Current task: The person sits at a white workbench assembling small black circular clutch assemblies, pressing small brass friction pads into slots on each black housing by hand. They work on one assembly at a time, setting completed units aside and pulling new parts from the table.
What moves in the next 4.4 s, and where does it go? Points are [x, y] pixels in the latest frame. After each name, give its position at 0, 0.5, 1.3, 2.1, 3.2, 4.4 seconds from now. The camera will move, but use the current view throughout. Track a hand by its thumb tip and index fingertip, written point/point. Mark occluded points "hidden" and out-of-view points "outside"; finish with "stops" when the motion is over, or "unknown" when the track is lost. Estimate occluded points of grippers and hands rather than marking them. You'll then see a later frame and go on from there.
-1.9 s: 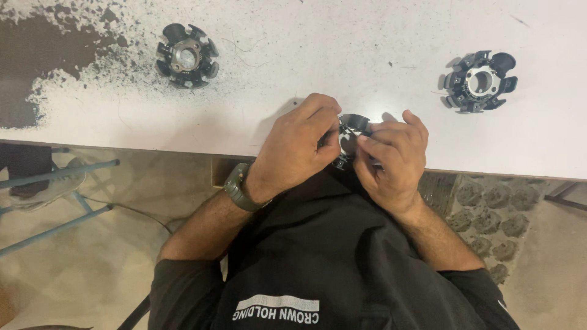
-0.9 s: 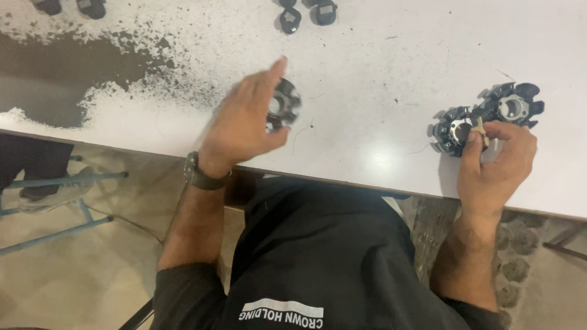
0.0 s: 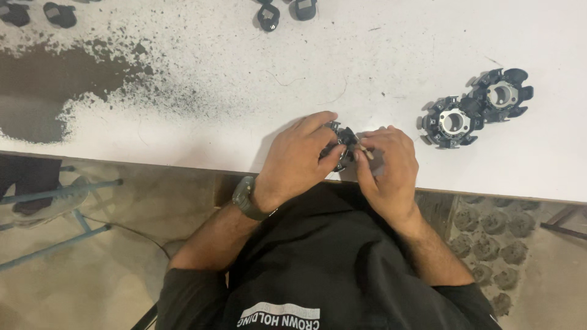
small blade with taped handle: [364, 149] [366, 158] [364, 163] [363, 167] [365, 164] [369, 157]
left hand: [342, 150]/[332, 142] [312, 160]/[308, 153] [343, 157]/[340, 142] [340, 152]/[338, 145] [337, 151]/[338, 144] [330, 149]/[333, 141]
right hand: [360, 150]/[366, 142] [361, 156]/[368, 149] [358, 164]/[367, 155] [357, 164]/[364, 157] [359, 163]/[363, 155] [360, 154]/[368, 148]

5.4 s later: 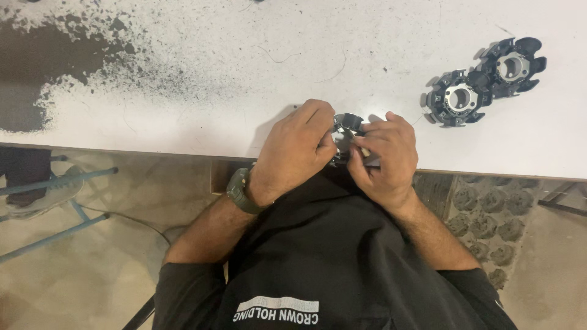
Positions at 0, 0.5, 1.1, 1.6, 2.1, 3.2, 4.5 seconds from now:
black stator ring with metal hub: [343, 139] [346, 137] [352, 134] [380, 135] [472, 95] [478, 94] [478, 94]
black stator ring with metal hub: hidden hidden hidden [228, 48] [308, 104] [344, 133] [349, 136]
small blade with taped handle: [360, 137] [371, 136] [400, 88] [400, 88] [400, 88] [396, 135] [383, 145]
left hand: [325, 134]/[330, 119] [308, 113]/[308, 107] unknown
right hand: [353, 145]/[360, 139] [365, 137]/[372, 130] [338, 166]/[352, 145] [376, 166]/[384, 147] [444, 122]/[468, 94] [394, 141]/[408, 130] [376, 146]/[389, 137]

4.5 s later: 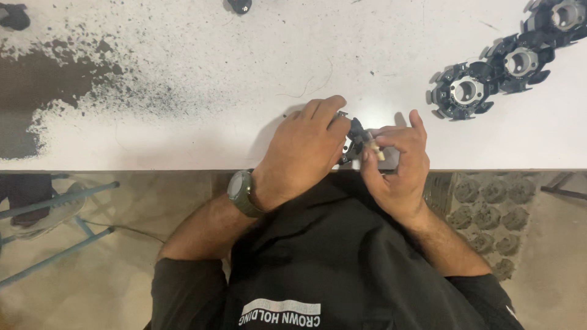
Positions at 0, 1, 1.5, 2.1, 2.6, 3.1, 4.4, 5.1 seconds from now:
black stator ring with metal hub: [339, 140] [341, 141] [341, 140] [339, 141] [337, 142] [343, 146] [344, 145] [480, 78]
small blade with taped handle: [374, 147] [363, 150] [365, 152] [379, 147] [370, 143] [361, 142] [380, 110] [375, 101]
left hand: [341, 142]/[345, 125] [345, 141]/[340, 134] [339, 138]/[338, 130] [336, 137]/[333, 115] [332, 136]/[335, 124] [336, 137]/[337, 126] [293, 107]/[291, 103] [270, 112]/[269, 107]
right hand: [367, 148]/[379, 138] [359, 148]/[364, 141] [356, 152]/[363, 142] [370, 147]/[379, 140] [363, 141]/[370, 133] [357, 152]/[362, 144] [366, 133]/[384, 115] [427, 113]/[469, 102]

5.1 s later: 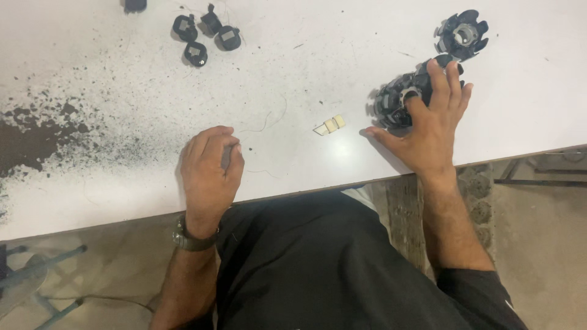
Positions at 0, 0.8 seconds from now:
black stator ring with metal hub: [440, 72] [461, 59]
black stator ring with metal hub: [392, 107] [428, 97]
black stator ring with metal hub: [410, 95] [450, 75]
right hand: [376, 130]/[406, 116] [406, 112]/[445, 83]

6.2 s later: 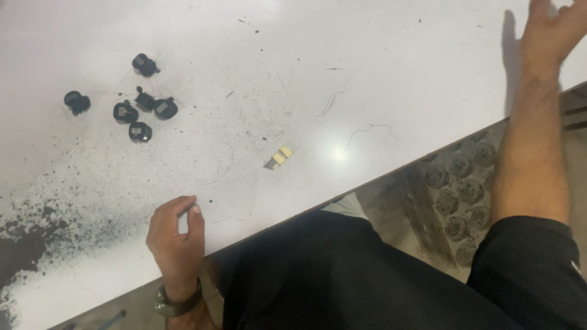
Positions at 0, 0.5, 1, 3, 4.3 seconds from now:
small blade with taped handle: [279, 158] [284, 152] [391, 36] [311, 141] [326, 125]
bunch of small black coils: hidden outside outside [136, 88] [161, 59]
left hand: [195, 208]/[192, 201] [150, 233]/[146, 230] [246, 177]/[245, 179] outside/[119, 19] unknown

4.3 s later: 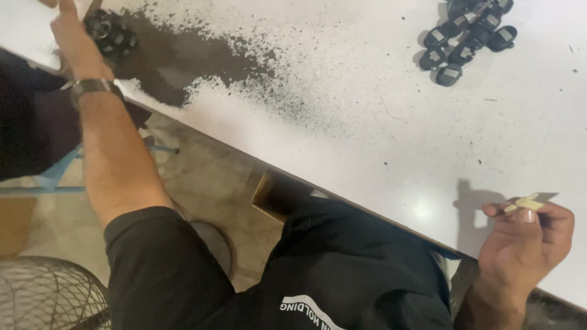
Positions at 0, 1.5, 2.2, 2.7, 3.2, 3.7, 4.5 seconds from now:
small blade with taped handle: [526, 204] [447, 211] [464, 230] [439, 228] [442, 229] [445, 229] [457, 233]
black stator ring with metal hub: hidden [386, 133] [382, 145] stops
black stator ring with metal hub: hidden [379, 171] [412, 209] [408, 211] [411, 211] stops
right hand: [526, 216]/[527, 216] [451, 224]/[462, 213] [456, 234]/[478, 228] [431, 228]/[448, 226] [434, 227]/[446, 224] [436, 226]/[451, 223] [449, 227]/[464, 226]

